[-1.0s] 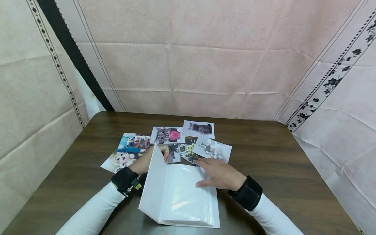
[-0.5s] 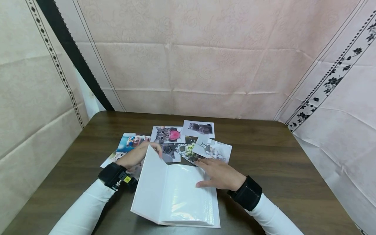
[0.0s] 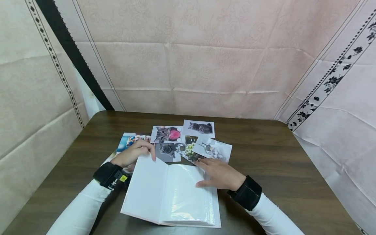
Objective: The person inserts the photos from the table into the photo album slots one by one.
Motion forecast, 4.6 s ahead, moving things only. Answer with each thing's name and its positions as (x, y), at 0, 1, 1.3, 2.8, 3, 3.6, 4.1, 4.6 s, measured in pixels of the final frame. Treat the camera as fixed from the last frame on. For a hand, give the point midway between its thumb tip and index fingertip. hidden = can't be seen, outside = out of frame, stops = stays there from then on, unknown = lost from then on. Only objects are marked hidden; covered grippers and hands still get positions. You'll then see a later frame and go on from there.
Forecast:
left hand: (151, 156) (153, 162) (153, 165) (168, 172) (169, 173) stops
right hand: (194, 174) (197, 174) (198, 174) (198, 171) (200, 169) (210, 157) (219, 150) (221, 151)

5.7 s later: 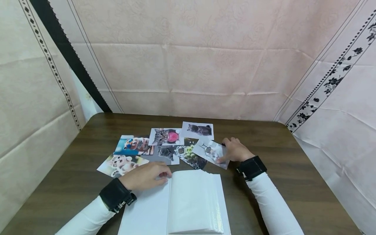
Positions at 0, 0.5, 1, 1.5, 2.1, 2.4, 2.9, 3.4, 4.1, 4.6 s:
pale photo of white cat: (211, 153) (212, 154) (214, 149) (204, 146) (197, 144) (195, 142) (190, 142) (183, 146) (179, 141) (172, 136)
left hand: (168, 179) (168, 179) (168, 178) (165, 169) (175, 159) (180, 151) (177, 147) (170, 148) (168, 147) (162, 142)
right hand: (218, 152) (220, 153) (224, 145) (215, 143) (208, 142) (205, 141) (202, 145) (196, 155) (192, 156) (191, 172)

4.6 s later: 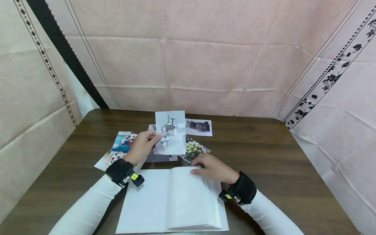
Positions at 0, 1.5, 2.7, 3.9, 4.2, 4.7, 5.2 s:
pale photo of white cat: (170, 133) (173, 134) (177, 138) (180, 140) stops
left hand: (160, 139) (162, 141) (168, 146) (171, 151) stops

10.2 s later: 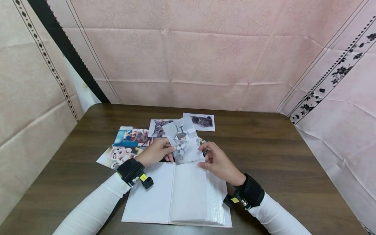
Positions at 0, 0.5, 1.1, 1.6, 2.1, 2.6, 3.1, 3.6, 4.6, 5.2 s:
pale photo of white cat: (183, 140) (183, 140) (185, 141) (186, 140) (187, 141) (185, 140) (186, 141) (186, 143) (188, 145) (188, 148)
left hand: (173, 150) (173, 150) (174, 150) (175, 149) (175, 149) (175, 149) (176, 150) (175, 151) (176, 131) (177, 134)

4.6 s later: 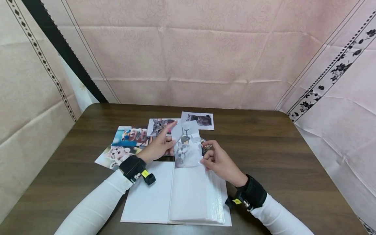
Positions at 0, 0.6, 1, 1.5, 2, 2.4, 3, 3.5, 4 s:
pale photo of white cat: (187, 144) (187, 147) (188, 148) (188, 149) (188, 149) (188, 150) (188, 152) (189, 154) (189, 156)
left hand: (175, 131) (175, 133) (176, 135) (176, 135) (176, 135) (178, 136) (178, 137) stops

